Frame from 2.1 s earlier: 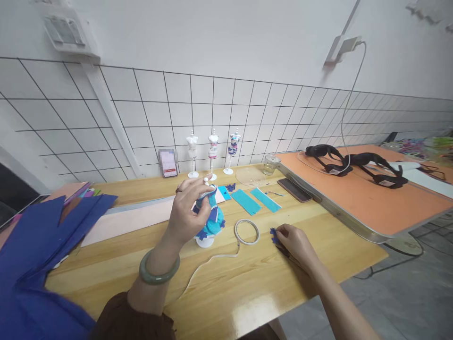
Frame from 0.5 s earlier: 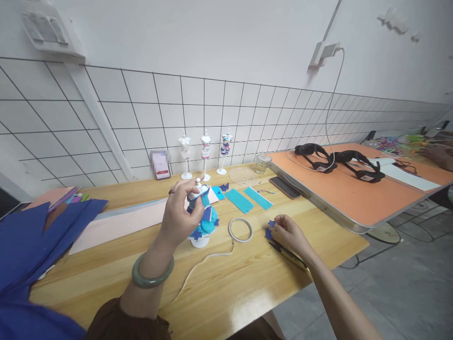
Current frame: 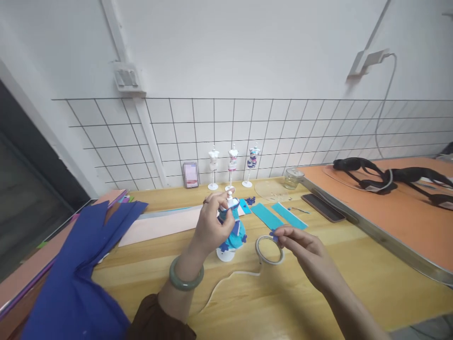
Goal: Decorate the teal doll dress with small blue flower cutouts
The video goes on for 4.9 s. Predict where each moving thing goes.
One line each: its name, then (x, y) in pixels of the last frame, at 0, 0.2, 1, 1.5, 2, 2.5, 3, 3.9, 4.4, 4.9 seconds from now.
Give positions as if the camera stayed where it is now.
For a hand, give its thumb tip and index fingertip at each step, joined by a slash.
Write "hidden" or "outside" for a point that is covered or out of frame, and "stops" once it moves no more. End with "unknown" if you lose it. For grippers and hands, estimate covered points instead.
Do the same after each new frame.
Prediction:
small blue flower cutout: (273, 233) (259, 235) (236, 215) (233, 216) (233, 216) (236, 222) (234, 221) (236, 223) (236, 217) (234, 213)
left hand: (228, 213)/(227, 211) (227, 214)/(227, 210) (229, 215)/(230, 208) (229, 216)/(232, 209) (229, 216)/(231, 207) (230, 216)/(233, 207) (228, 215)/(233, 206) (228, 215)/(235, 204) (228, 214)/(234, 201) (228, 214)/(232, 191)
right hand: (279, 235)/(275, 238) (264, 240)/(256, 233) (240, 219)/(238, 217) (235, 218)/(234, 214) (235, 220)/(233, 214) (240, 228)/(236, 216) (237, 225)/(234, 214) (239, 228)/(235, 214) (239, 221)/(239, 210) (238, 214)/(237, 206)

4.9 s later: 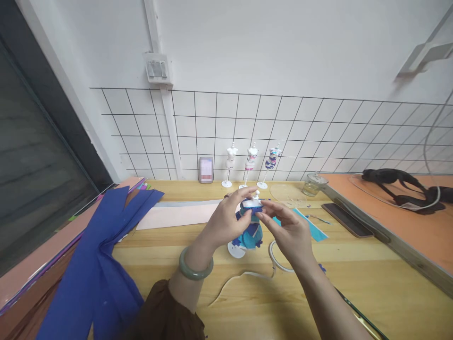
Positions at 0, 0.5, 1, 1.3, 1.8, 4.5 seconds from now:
left hand: (250, 213)/(258, 189) (250, 212)/(257, 189) (250, 212)/(258, 188) (248, 214)/(259, 188) (250, 214)/(258, 188) (244, 193)/(242, 185)
right hand: (260, 214)/(260, 205) (259, 212)/(260, 204) (258, 211)/(259, 203) (258, 211)/(260, 201) (259, 211)/(259, 201) (241, 272)/(244, 243)

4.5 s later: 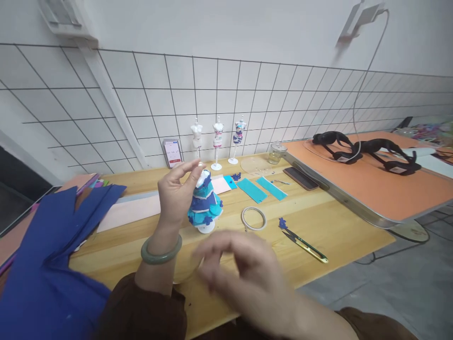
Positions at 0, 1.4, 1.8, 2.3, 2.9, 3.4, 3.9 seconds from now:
left hand: (203, 169)/(201, 162) (200, 168)/(201, 163) (196, 167)/(198, 162) (198, 169)/(199, 165) (205, 171)/(207, 166) (211, 194)/(199, 157) (210, 189)/(202, 159)
right hand: (211, 245)/(213, 218) (198, 218)/(202, 190) (234, 212)/(235, 194) (246, 216)/(241, 210) (213, 195)/(214, 196) (211, 190)/(212, 194) (215, 190)/(213, 193)

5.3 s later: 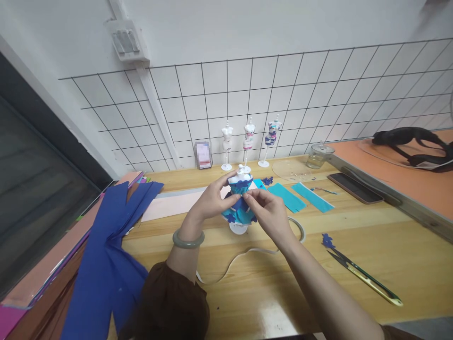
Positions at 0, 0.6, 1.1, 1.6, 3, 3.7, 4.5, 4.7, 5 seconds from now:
roll of thin white tape with loose strip: (292, 230) (292, 230) (292, 230) (292, 230) (292, 230) (292, 230) (294, 231) (294, 231) (299, 236)
left hand: (239, 196)/(241, 172) (242, 196)/(241, 170) (243, 195)/(241, 168) (242, 193)/(243, 185) (240, 190)/(237, 181) (243, 196)/(241, 178) (277, 259)/(280, 258) (278, 254)/(278, 262) (291, 262)/(290, 264)
right hand: (245, 194)/(244, 199) (246, 194)/(250, 193) (247, 194)/(248, 189) (246, 193)/(246, 191) (330, 235)/(324, 233) (301, 267)/(294, 263) (310, 284)/(302, 276) (310, 282)/(302, 277) (305, 272)/(296, 267)

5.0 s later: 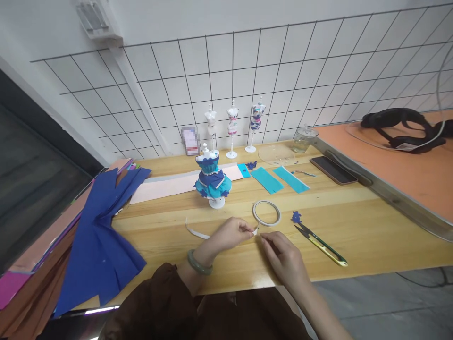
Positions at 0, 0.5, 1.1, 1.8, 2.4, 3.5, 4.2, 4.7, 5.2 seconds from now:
yellow-handled thread snips: (321, 244) (321, 244) (321, 244) (321, 244) (310, 236) (275, 243) (274, 244) (275, 243) (277, 243)
left hand: (257, 234)/(257, 236) (261, 239)/(261, 240) (260, 238)/(270, 230) (266, 241)/(266, 241) (269, 237)/(267, 234) (267, 242)/(269, 236) (267, 242)/(269, 234) (266, 241)/(268, 234) (267, 238)/(266, 240)
right hand: (266, 242)/(261, 239) (264, 242)/(260, 240) (268, 242)/(265, 243) (270, 240)/(267, 243) (320, 251)/(313, 237) (271, 245)/(265, 243) (272, 246)/(267, 242) (272, 248)/(270, 237) (272, 248)/(273, 234)

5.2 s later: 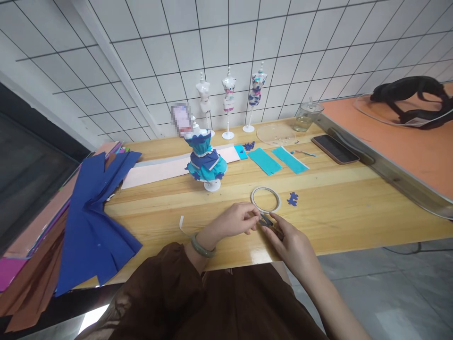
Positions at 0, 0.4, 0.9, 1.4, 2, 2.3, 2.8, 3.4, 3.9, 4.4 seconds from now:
small blue flower cutout: (294, 196) (294, 196) (294, 196) (294, 196) (294, 196) (294, 196) (264, 203) (237, 222) (223, 254) (204, 270)
roll of thin white tape with loose strip: (265, 199) (265, 199) (254, 194) stops
yellow-handled thread snips: (273, 225) (269, 224) (268, 226) (283, 238) (288, 219) (302, 227) stops
left hand: (261, 220)/(261, 221) (259, 210)/(256, 212) (252, 208)/(259, 189) (250, 204)/(260, 180) (251, 213)/(249, 200) (250, 211)/(246, 198) (249, 212)/(244, 195) (253, 217)/(243, 188) (249, 237)/(250, 200) (247, 244)/(249, 203)
right hand: (266, 228)/(268, 215) (264, 228)/(266, 215) (265, 231)/(266, 216) (279, 240)/(281, 224) (281, 216)/(281, 209) (277, 204)/(274, 195) (274, 202)/(271, 190) (256, 215)/(256, 199) (256, 202)/(253, 196) (253, 205)/(251, 205)

